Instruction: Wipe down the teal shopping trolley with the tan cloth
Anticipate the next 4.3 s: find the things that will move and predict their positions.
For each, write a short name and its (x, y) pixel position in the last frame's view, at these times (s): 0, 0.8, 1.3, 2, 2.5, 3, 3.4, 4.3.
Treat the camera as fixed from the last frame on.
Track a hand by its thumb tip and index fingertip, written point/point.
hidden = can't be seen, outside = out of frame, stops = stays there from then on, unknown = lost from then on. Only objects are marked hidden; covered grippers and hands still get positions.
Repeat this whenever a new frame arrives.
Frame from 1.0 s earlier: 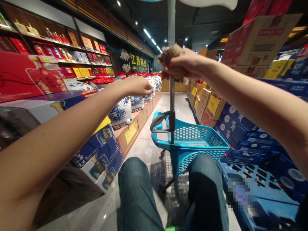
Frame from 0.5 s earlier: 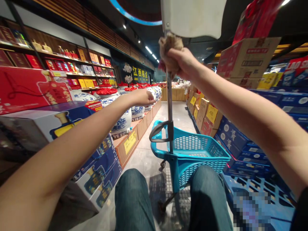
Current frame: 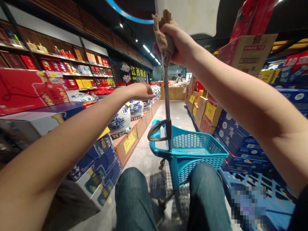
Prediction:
tan cloth: (163, 37) (165, 101) (167, 113) (171, 88) (165, 93) (164, 95) (163, 88) (162, 109)
left hand: (153, 98)/(147, 102) (152, 98)/(147, 102) (151, 95)/(146, 101) (166, 36)/(166, 43) (166, 36)/(166, 44) (167, 37)/(166, 42) (165, 36)/(166, 43) (157, 40)/(161, 45)
right hand: (155, 33)/(156, 37) (160, 103)/(160, 100) (165, 117)/(163, 117) (165, 90)/(164, 85) (160, 95)/(157, 91) (159, 99)/(156, 94) (156, 90)/(156, 86) (159, 112)/(157, 110)

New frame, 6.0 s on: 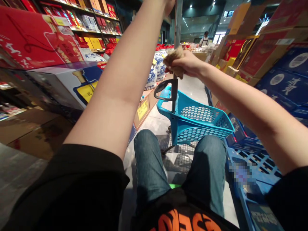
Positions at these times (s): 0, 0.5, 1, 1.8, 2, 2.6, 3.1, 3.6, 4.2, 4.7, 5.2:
teal shopping trolley with white flag: hidden (195, 120) (196, 121) (197, 119) (196, 120) (197, 119) (200, 111) (200, 103) (201, 100) (200, 102) (201, 103)
tan cloth: (174, 62) (176, 42) (181, 37) (185, 6) (177, 37) outside hidden outside outside outside outside
right hand: (169, 68)/(168, 61) (171, 46)/(169, 39) (168, 44)/(172, 38) (171, 17)/(175, 12) (170, 39)/(171, 34) outside unknown

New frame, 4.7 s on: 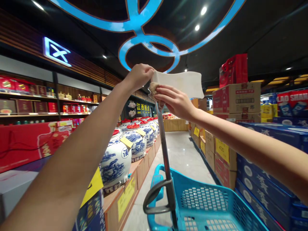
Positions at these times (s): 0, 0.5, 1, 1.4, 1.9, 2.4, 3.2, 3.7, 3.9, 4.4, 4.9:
teal shopping trolley with white flag: (205, 209) (206, 209) (209, 217) (207, 216) (207, 216) (207, 217) (201, 217) (200, 214) stops
tan cloth: (154, 90) (158, 89) (161, 79) (165, 79) (159, 87) (167, 79) (172, 79) (158, 83) (167, 78) (157, 86) (159, 81)
left hand: (153, 71)/(155, 76) (152, 73)/(155, 74) (151, 76)/(155, 77) (159, 80)/(161, 77) (160, 80)/(164, 77) (160, 84)/(163, 77) (156, 87)/(156, 73) (164, 85)/(156, 73) (163, 87)/(157, 70) (161, 88)/(154, 75) (158, 90)/(159, 75)
right hand: (164, 99)/(151, 95) (165, 99)/(153, 95) (162, 93)/(151, 84) (169, 92)/(156, 85) (165, 99)/(153, 90) (170, 92)/(159, 84) (172, 90)/(162, 85) (162, 86)/(155, 83) (167, 86)/(158, 82) (162, 91)/(153, 86) (162, 88)/(154, 83)

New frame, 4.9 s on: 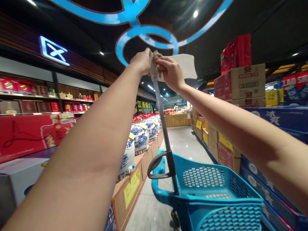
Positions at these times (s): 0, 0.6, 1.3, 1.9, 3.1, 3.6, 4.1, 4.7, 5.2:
teal shopping trolley with white flag: (205, 192) (204, 191) (202, 187) (199, 190) (196, 192) stops
tan cloth: (156, 61) (168, 60) (173, 64) (159, 75) (162, 71) (169, 68) (181, 61) (164, 70) (159, 72)
left hand: (156, 72)/(156, 57) (161, 60)/(154, 55) (161, 58)/(158, 58) (162, 54)/(162, 55) (151, 52)/(155, 56) (152, 51)/(156, 55) (153, 51)/(156, 55) (152, 53)/(155, 57) (152, 55)/(156, 57)
right hand: (160, 69)/(151, 64) (172, 68)/(165, 63) (174, 73)/(164, 67) (169, 83)/(157, 80) (170, 77)/(160, 72) (173, 75)/(165, 72) (182, 71)/(173, 66) (173, 77)/(163, 74) (168, 81)/(156, 80)

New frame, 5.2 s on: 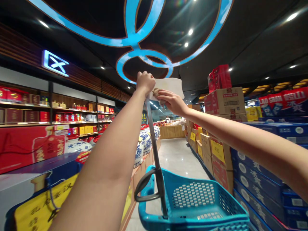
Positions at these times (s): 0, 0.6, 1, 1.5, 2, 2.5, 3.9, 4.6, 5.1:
tan cloth: (157, 94) (164, 85) (157, 90) (165, 81) (169, 81) (151, 97) (170, 89) (158, 96) (158, 121)
left hand: (152, 79)/(155, 80) (152, 80)/(155, 81) (155, 79)/(156, 79) (152, 80)/(155, 81) (153, 81)/(155, 81) (153, 81)/(155, 83) (151, 83)/(155, 81) (152, 82)/(155, 80) (157, 84)/(157, 77)
right hand: (164, 100)/(154, 99) (168, 92)/(160, 89) (162, 97)/(153, 95) (168, 89)/(160, 85) (172, 91)/(163, 85) (157, 99)/(147, 97) (176, 96)/(167, 91) (165, 102)/(157, 101) (148, 116)/(157, 102)

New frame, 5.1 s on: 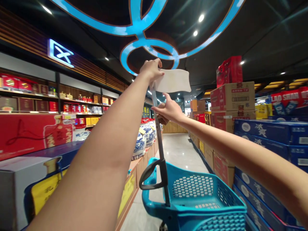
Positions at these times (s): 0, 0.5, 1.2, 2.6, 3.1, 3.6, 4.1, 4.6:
teal shopping trolley with white flag: (192, 201) (190, 198) (171, 198) (169, 197) (168, 199) (185, 208) (188, 207) (187, 201)
tan cloth: (162, 114) (164, 114) (180, 114) (194, 111) (195, 113) (199, 113) (200, 113) (190, 83)
left hand: (163, 75)/(163, 68) (167, 74)/(167, 65) (178, 70)/(179, 71) (183, 84)/(183, 72) (187, 85)/(184, 72) (178, 72)/(173, 74) (159, 60)/(165, 70) (153, 59)/(163, 66)
right hand: (152, 108)/(162, 95) (158, 110)/(166, 87) (171, 107)/(171, 90) (187, 107)/(184, 104) (187, 108)/(191, 106) (189, 107)/(191, 106) (189, 107)/(194, 106) (191, 68)/(189, 76)

